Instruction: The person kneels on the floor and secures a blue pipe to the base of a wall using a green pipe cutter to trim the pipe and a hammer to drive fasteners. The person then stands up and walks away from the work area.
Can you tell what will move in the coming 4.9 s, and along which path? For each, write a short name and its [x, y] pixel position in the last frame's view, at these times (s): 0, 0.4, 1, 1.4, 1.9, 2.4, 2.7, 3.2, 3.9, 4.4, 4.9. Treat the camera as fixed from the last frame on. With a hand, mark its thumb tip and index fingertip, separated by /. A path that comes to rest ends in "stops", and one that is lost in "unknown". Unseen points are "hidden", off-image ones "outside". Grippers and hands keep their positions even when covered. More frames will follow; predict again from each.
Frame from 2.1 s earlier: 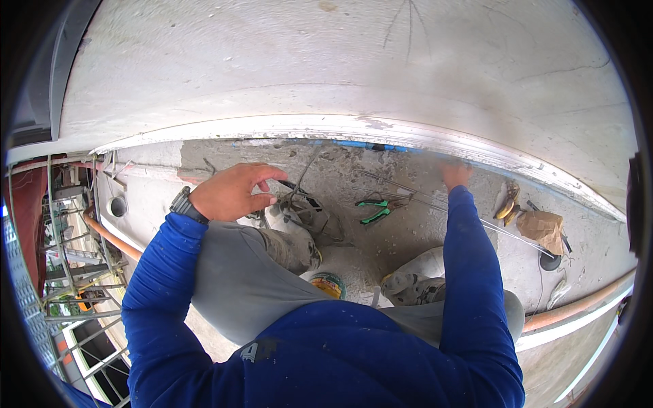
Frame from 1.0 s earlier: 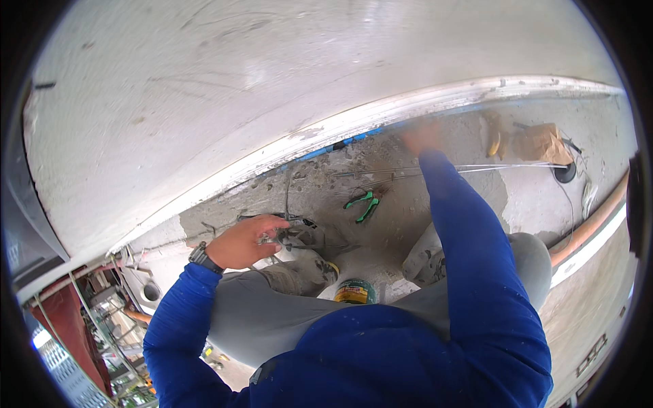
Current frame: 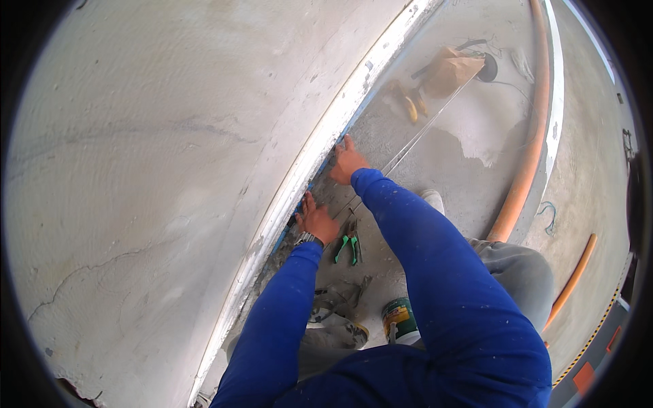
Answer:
green paint bucket with white lid: [402, 321] [402, 321] [407, 332] [406, 327] [396, 289] [349, 213] [357, 197] [356, 190] [368, 190] stops
left hand: [334, 221]/[326, 207] [331, 215]/[321, 203] [334, 211]/[322, 198] [335, 211]/[323, 198] [331, 211]/[321, 197] [336, 209]/[324, 196] [338, 210]/[326, 199] [336, 210]/[323, 194] [342, 224]/[338, 209] [396, 350]/[408, 326] [387, 345]/[401, 325]
right hand: [334, 171]/[340, 147] [379, 230]/[377, 211] [425, 329]/[425, 323] [418, 321]/[414, 316] [409, 294]/[402, 290] [372, 201]/[365, 194] [366, 166]/[362, 156] [378, 172]/[379, 149] [498, 233]/[499, 214] [487, 226]/[484, 204] [496, 224]/[490, 201]

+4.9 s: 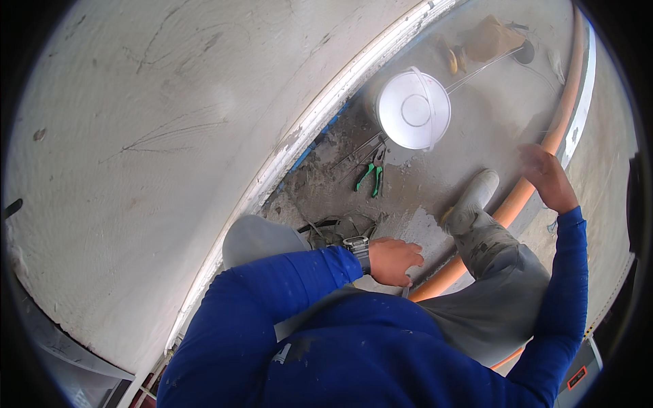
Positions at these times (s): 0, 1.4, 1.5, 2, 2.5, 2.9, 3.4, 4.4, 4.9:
green-handled cutting pliers: [372, 173] [372, 173] [372, 173] [372, 173] [372, 173] [411, 223] [582, 261] [547, 385] [515, 385]
left hand: [404, 283]/[419, 264] [401, 303]/[415, 291] [402, 302]/[416, 291] [382, 247]/[380, 234] [356, 195]/[354, 189] [394, 237]/[378, 236] [552, 321]/[544, 318] outside/[331, 388] [612, 303]/[610, 287]
right hand: [526, 170]/[521, 150] [521, 171]/[515, 150] [522, 171]/[516, 150] [530, 165]/[523, 142] [541, 163]/[538, 138] [513, 169]/[508, 156] [584, 270]/[551, 287] outside/[520, 405] [509, 394]/[506, 385]

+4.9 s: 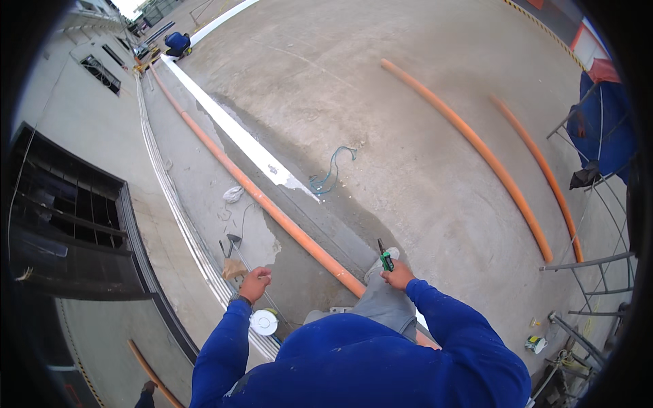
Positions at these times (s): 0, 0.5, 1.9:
green-handled cutting pliers: [386, 259] [443, 269] [465, 211]
left hand: [268, 278]/[269, 274] [336, 231]/[336, 230] [425, 139]/[425, 139]
right hand: [381, 273]/[385, 269] [435, 281]/[437, 285] [458, 213]/[457, 219]

